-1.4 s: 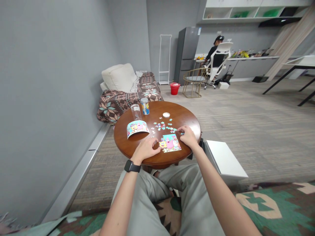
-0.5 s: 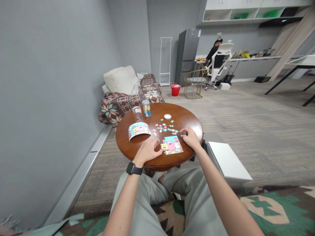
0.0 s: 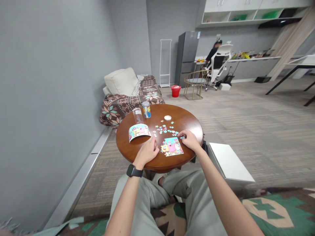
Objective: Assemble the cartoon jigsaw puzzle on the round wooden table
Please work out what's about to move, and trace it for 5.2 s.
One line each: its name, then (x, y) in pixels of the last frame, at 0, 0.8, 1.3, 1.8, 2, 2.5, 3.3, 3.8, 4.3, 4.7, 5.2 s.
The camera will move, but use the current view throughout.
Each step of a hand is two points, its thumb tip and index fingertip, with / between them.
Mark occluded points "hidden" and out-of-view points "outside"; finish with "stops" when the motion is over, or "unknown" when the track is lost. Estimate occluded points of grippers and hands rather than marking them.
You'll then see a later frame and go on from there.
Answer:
small blue jigsaw piece: hidden (179, 136) (177, 138) (177, 139) (177, 138) (178, 138) (173, 135) (167, 131) stops
small colorful jigsaw piece: hidden hidden (166, 131) (161, 131) (158, 127) (157, 127) (162, 127) (165, 129) stops
left hand: (155, 148)/(157, 145) (160, 142)/(160, 141) (168, 133)/(165, 136) (161, 137)/(160, 137) (159, 134)/(159, 129) (159, 124)/(155, 128) (164, 128)/(160, 131) (167, 129)/(167, 129) (168, 129)/(167, 131) (169, 130)/(167, 132) (169, 134)/(167, 134)
right hand: (185, 140)/(178, 137) (182, 137)/(178, 137) (180, 138)/(177, 137) (180, 139)/(177, 138) (180, 139)/(176, 139) (181, 139)/(177, 138) (175, 137)/(172, 139) (167, 131)/(166, 132) (167, 133)/(167, 132) (167, 133)/(169, 131) (169, 131)/(168, 130)

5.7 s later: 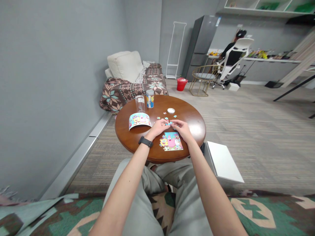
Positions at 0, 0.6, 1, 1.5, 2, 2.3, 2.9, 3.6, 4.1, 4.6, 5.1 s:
right hand: (171, 125)/(169, 122) (170, 125)/(172, 125) (172, 125)/(171, 123) (170, 125)/(172, 124) (170, 124)/(171, 124) (169, 125)/(173, 125) (168, 127)/(171, 129) (170, 124)/(171, 125) (171, 122)/(172, 123) (171, 123)/(172, 123) (167, 129)/(169, 123)

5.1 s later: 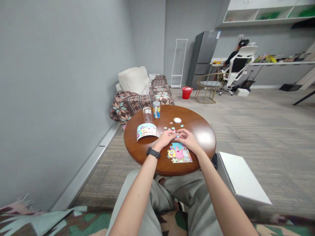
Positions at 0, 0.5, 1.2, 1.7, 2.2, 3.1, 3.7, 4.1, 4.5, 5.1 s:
right hand: (174, 140)/(177, 133) (177, 135)/(178, 134) stops

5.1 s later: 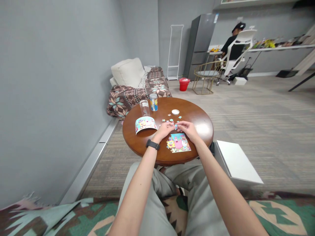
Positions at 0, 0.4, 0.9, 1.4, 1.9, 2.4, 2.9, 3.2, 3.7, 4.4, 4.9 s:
small blue jigsaw piece: (176, 126) (176, 125) (176, 126) (176, 127) (177, 127) (177, 126) (177, 126) (177, 127) (188, 123) (186, 125) hidden
small colorful jigsaw piece: (174, 126) (174, 125) (174, 126) (174, 126) (175, 126) (175, 126) (176, 127) (175, 126) (161, 121) stops
left hand: (178, 127)/(175, 128) (176, 125)/(175, 128) (176, 126)/(175, 129) (175, 128)/(175, 128) (178, 127)/(175, 128) (179, 126)/(176, 128) (180, 128)/(176, 130) (178, 126)/(175, 128) (159, 117)/(159, 121) stops
right hand: (176, 126)/(175, 125) (176, 127)/(176, 126) (176, 127)/(175, 127) (176, 127)/(176, 126) (176, 127)/(176, 126) (176, 127)/(176, 125) (177, 126)/(177, 124) (177, 127)/(177, 125) (190, 123)/(188, 122) (187, 125)/(184, 124) (172, 121)/(171, 120)

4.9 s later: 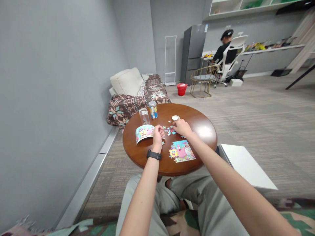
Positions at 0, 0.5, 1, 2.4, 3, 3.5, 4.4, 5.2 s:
small turquoise jigsaw piece: (172, 127) (171, 128) (175, 141) (171, 141) stops
right hand: (173, 127)/(173, 127) (174, 128)/(171, 129) (176, 141)/(175, 142) (172, 140)/(170, 142) (172, 141)/(170, 143) (173, 142)/(171, 143) (186, 131)/(183, 130) (185, 134)/(181, 129)

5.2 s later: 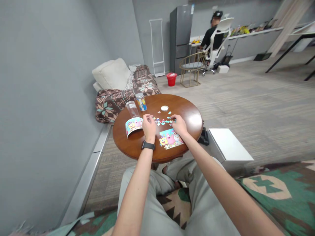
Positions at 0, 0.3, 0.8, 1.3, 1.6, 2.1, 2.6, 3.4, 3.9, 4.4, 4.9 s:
small teal jigsaw piece: hidden hidden hidden hidden (170, 118) (170, 118) (170, 118) (170, 118) (175, 116) (172, 117) (163, 119)
left hand: (151, 118)/(151, 117) (149, 123)/(153, 124) (157, 135)/(159, 129) (156, 121)/(160, 118) (157, 123)/(162, 121) (158, 124)/(162, 122) (158, 123)/(161, 122) (158, 123)/(161, 122) (158, 123)/(161, 122) (158, 123)/(161, 122) (162, 121)/(162, 122)
right hand: (174, 123)/(170, 118) (179, 121)/(176, 118) (179, 122)/(176, 118) (179, 123)/(176, 119) (179, 122)/(175, 119) (172, 117)/(168, 114) (173, 117)/(169, 112) (171, 117)/(169, 115) (176, 118)/(172, 115) (174, 118)/(170, 117) (162, 121)/(164, 117)

